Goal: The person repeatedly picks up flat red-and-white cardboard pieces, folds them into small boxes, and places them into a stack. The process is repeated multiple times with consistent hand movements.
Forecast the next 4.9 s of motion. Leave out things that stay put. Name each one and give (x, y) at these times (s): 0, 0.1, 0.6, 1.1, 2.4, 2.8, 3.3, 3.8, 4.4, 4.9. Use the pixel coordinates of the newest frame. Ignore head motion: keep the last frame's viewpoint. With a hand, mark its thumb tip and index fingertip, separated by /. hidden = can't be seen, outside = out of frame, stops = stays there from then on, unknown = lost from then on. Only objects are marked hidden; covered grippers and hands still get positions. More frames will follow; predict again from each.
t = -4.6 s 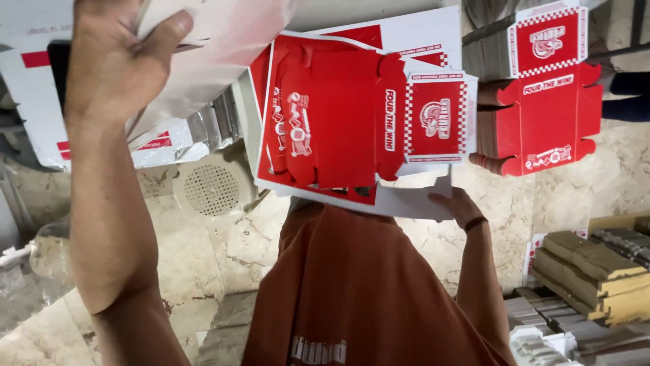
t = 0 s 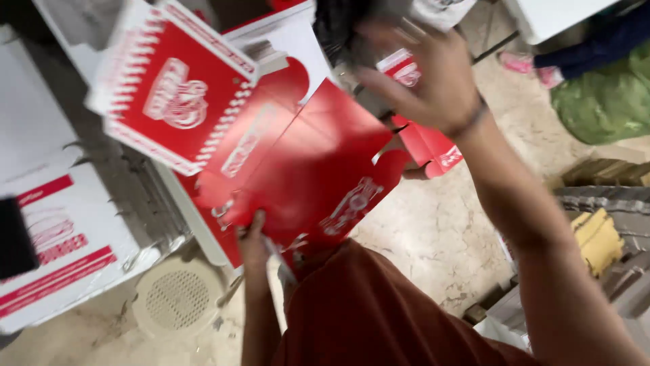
red-and-white die-cut box blanks: (272, 155) (284, 161) (300, 174) (349, 140) (435, 117) stops
red-and-white cardboard offcut frames: (284, 193) (296, 200) (310, 208) (294, 203) (299, 188) (298, 191) (305, 177) (320, 153) (345, 146) (365, 137)
left hand: (260, 219)/(253, 213) (278, 218)/(267, 212) (296, 237)/(294, 233) (274, 231)/(286, 226) (277, 217)/(290, 225) (274, 220)/(288, 226) (276, 227)/(286, 225) (333, 210)/(334, 220) (254, 109)/(247, 110) (268, 103)/(267, 103)
right hand: (350, 79)/(363, 44) (432, 118)/(433, 106) (360, 198)/(362, 201) (435, 153)/(433, 163) (457, 154)/(458, 168) (457, 149)/(460, 168) (424, 179)/(415, 180) (390, 199)/(388, 194) (431, 161)/(431, 162) (441, 133)/(437, 128)

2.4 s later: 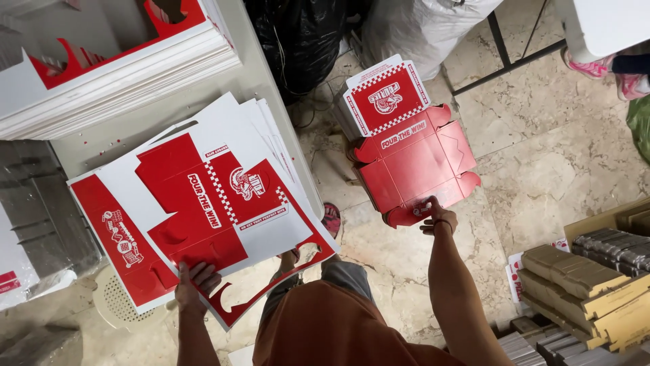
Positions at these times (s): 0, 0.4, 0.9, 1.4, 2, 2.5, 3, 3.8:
red-and-white cardboard offcut frames: (223, 224) (224, 225) (233, 211) (242, 193) (261, 194) (273, 195) (155, 200) (54, 3)
left hand: (182, 261)/(205, 265) (182, 261)/(206, 263) (186, 267)/(207, 260) (236, 266)/(248, 269) (163, 141)/(167, 136) (173, 138)/(177, 135) (12, 196)/(4, 183) outside
right hand: (427, 201)/(428, 216) (429, 196)/(430, 217) (369, 233)/(368, 226) (315, 256)/(319, 247) (357, 229)/(359, 229) (352, 212)/(357, 199) (320, 211)/(314, 210) outside

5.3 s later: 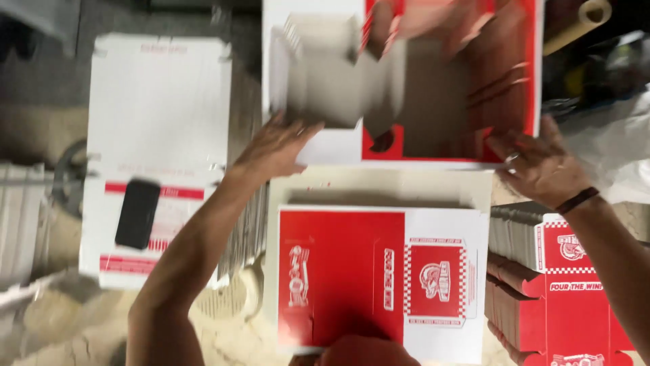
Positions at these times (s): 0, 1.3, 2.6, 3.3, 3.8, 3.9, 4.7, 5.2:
red-and-white printed cardboard sheets: (378, 280) (367, 264) (375, 269) (374, 269) (373, 268) (372, 265) (371, 271) (363, 281)
left hand: (305, 168)/(321, 123) (295, 287)/(277, 272) (293, 314)/(280, 290) (294, 325)/(286, 302) (290, 329)/(281, 300) (292, 322)/(277, 295) (283, 325)/(283, 302) (266, 324)/(262, 300)
right hand: (498, 167)/(494, 142) (442, 307)/(473, 300) (465, 315)/(464, 317) (464, 314)/(480, 318) (460, 312)/(470, 314) (458, 312)/(468, 314) (463, 334)/(462, 328) (439, 353)/(434, 345)

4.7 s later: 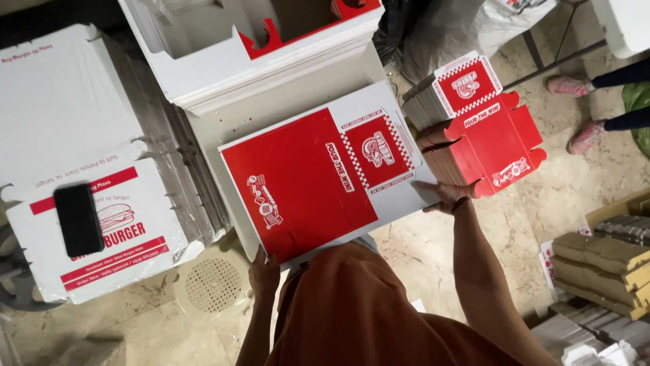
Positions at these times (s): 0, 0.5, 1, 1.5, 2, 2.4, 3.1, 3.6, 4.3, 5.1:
red-and-white printed cardboard sheets: (325, 173) (324, 187) (333, 207) (332, 202) (330, 205) (329, 198) (331, 193) (333, 188) (335, 190) (337, 185)
left hand: (274, 255)/(266, 240) (260, 265)/(248, 250) (282, 292)/(267, 287) (413, 196)/(377, 165) (389, 207)/(388, 165) (374, 186)/(387, 161) (369, 200)/(380, 158) (358, 237)/(381, 198) (377, 204)/(391, 186) (309, 269)/(319, 231)
right hand: (418, 183)/(419, 185) (410, 211)/(407, 212) (420, 212)/(416, 214) (416, 208)/(419, 209) (414, 171)/(417, 182) (384, 134)/(395, 150) (357, 137)/(370, 150) (446, 213)/(441, 207) (390, 220)/(397, 210) (327, 268)/(336, 275)

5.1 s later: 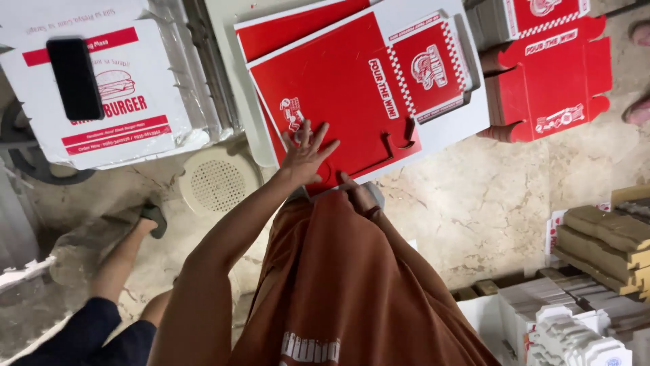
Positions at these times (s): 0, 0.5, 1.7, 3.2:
red-and-white printed cardboard sheets: (366, 94) (383, 91) (379, 90) (333, 105)
left hand: (318, 180)/(336, 142) (350, 174)/(366, 133) (342, 99)/(348, 77) (393, 173)/(411, 137)
right hand: (337, 182)/(344, 192) (356, 171)/(360, 174) (342, 188)/(342, 190) (415, 175)/(396, 178)

